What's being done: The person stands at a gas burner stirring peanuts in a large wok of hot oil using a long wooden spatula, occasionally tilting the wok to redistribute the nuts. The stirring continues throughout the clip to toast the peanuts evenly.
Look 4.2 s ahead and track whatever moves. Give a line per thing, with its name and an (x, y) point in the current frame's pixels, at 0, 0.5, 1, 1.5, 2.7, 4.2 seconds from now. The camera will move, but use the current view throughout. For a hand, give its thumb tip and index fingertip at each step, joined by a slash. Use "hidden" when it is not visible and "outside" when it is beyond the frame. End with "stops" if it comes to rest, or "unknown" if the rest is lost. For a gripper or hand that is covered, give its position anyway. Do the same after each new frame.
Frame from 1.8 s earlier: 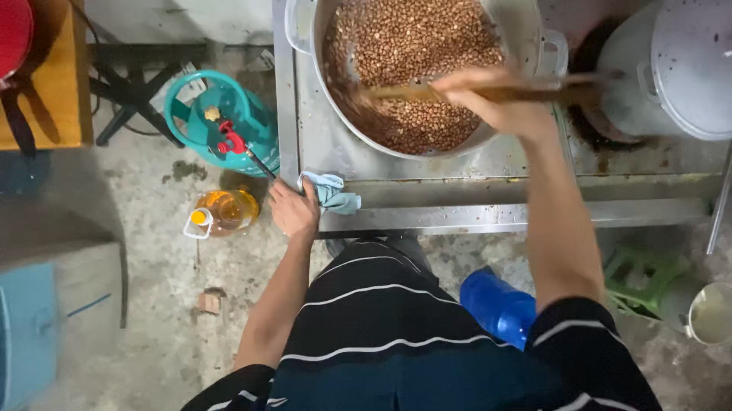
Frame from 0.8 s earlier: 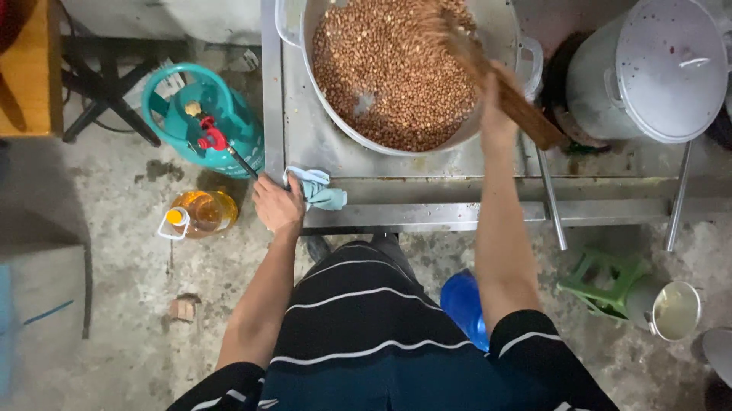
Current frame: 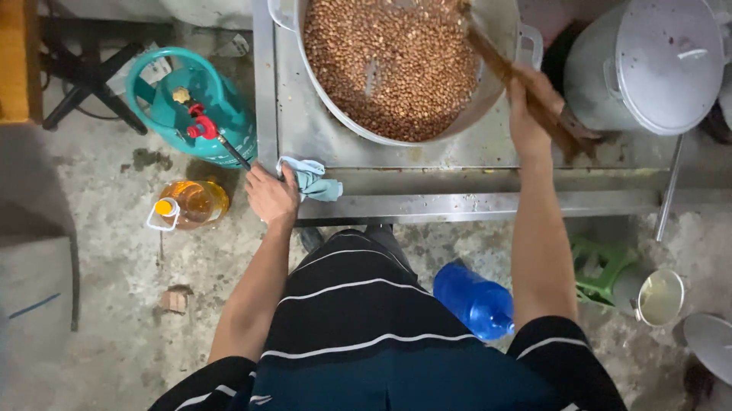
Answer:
pair of long wooden stirring sticks: (528, 91) (499, 131) (572, 96) (476, 152) (454, 41) (465, 159)
right hand: (512, 82)/(513, 73) (466, 122)/(468, 113) (548, 79)/(551, 74) (447, 138)/(442, 127) (426, 42)/(415, 39) (439, 151)/(433, 138)

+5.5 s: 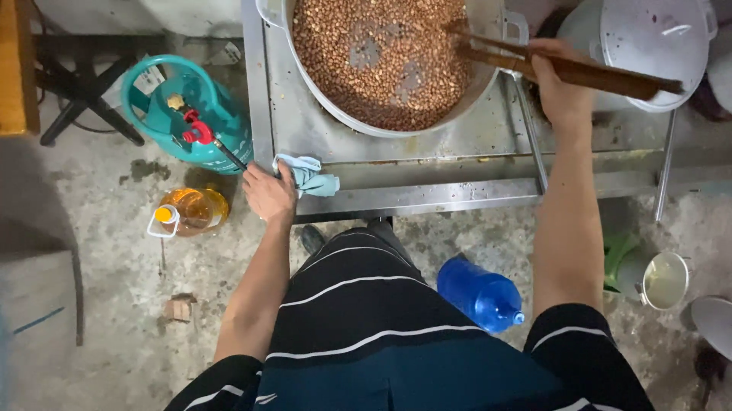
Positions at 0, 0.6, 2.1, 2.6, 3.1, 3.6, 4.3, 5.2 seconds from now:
pair of long wooden stirring sticks: (566, 69) (550, 112) (470, 45) (552, 27) (471, 15) (407, 73) (458, 85) (540, 94)
right hand: (539, 60)/(534, 48) (506, 118)/(501, 107) (467, 49)/(461, 52) (547, 22)/(550, 12) (448, 20)/(440, 15) (403, 70)/(397, 56) (451, 79)/(444, 65) (492, 83)/(496, 80)

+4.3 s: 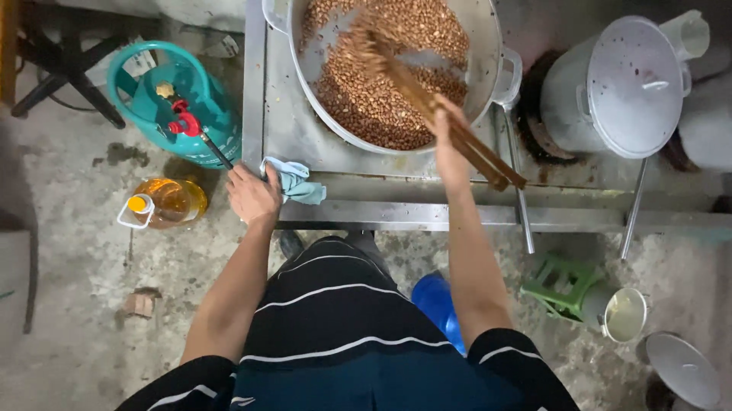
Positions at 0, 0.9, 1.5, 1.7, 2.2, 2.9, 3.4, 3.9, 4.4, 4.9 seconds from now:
pair of long wooden stirring sticks: (446, 119) (521, 138) (553, 104) (540, 99) (512, 117) (536, 126) (464, 126) (518, 85) (554, 100) (455, 35)
right hand: (440, 112)/(434, 98) (478, 122)/(482, 120) (528, 101)/(528, 94) (543, 94)/(545, 88) (486, 118)/(485, 111) (509, 119)/(511, 111) (456, 108)/(455, 97) (507, 70)/(516, 62) (542, 86)/(540, 77) (436, 26)/(428, 21)

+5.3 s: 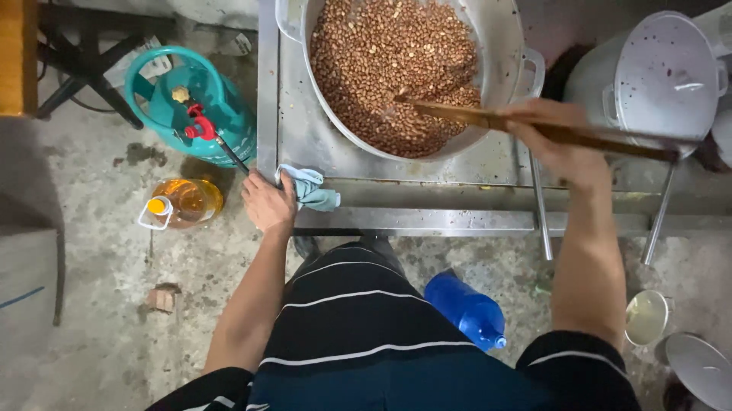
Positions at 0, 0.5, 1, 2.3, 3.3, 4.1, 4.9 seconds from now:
pair of long wooden stirring sticks: (543, 129) (461, 136) (468, 175) (474, 150) (556, 75) (472, 105) (452, 148)
right hand: (507, 131)/(498, 118) (446, 136)/(443, 123) (452, 152)/(455, 144) (452, 146)/(448, 135) (544, 78)/(538, 73) (464, 101)/(460, 86) (445, 144)/(438, 131)

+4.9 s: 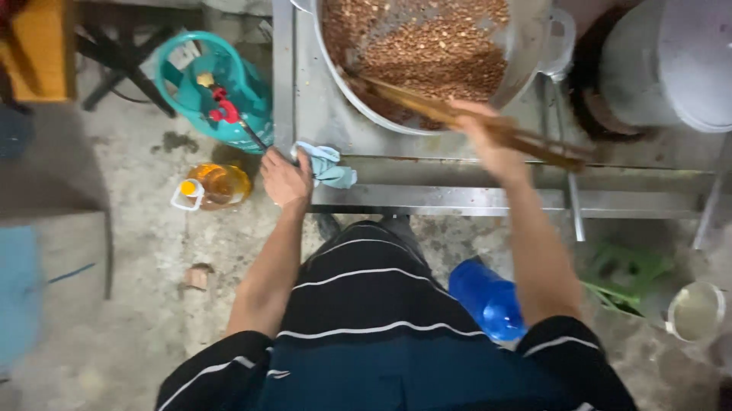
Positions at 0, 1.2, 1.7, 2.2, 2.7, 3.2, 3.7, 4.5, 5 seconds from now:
pair of long wooden stirring sticks: (469, 122) (508, 76) (547, 69) (579, 64) outside (423, 115) (532, 84) (522, 128) (548, 155)
left hand: (301, 149)/(276, 153) (310, 130)/(282, 131) (304, 141)/(281, 139) (296, 150)/(273, 149) (305, 142)/(278, 136) (304, 143)/(275, 143) (306, 158)/(275, 156) stops
right hand: (462, 119)/(455, 105) (497, 72)/(497, 56) unknown

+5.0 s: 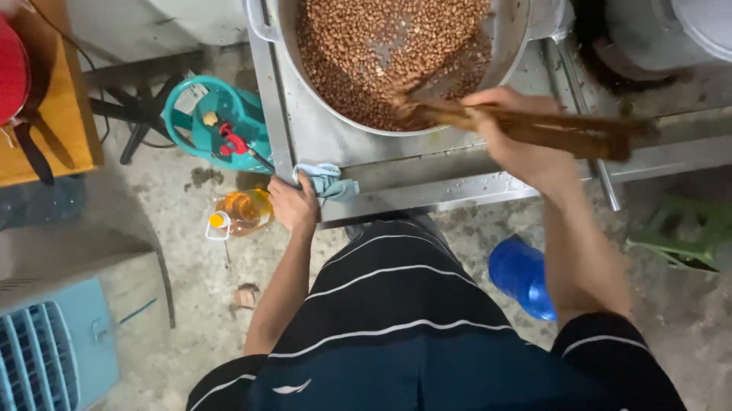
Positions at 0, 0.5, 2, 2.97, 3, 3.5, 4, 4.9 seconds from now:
pair of long wooden stirring sticks: (526, 126) (443, 31) (456, 65) (568, 147) (562, 148) (532, 51) (414, 44) outside
left hand: (302, 172)/(275, 177) (300, 174)/(274, 177) (316, 131)/(288, 111) (362, 18)/(360, 21) (361, 13)/(359, 21) (326, 152)/(332, 165) (342, 198)/(354, 194) outside
right hand: (476, 108)/(469, 99) (418, 18)/(409, 8) (439, 73)/(434, 58) (535, 132)/(533, 113) (525, 136)/(522, 117) (515, 37)/(506, 31) (396, 40)/(388, 32) outside

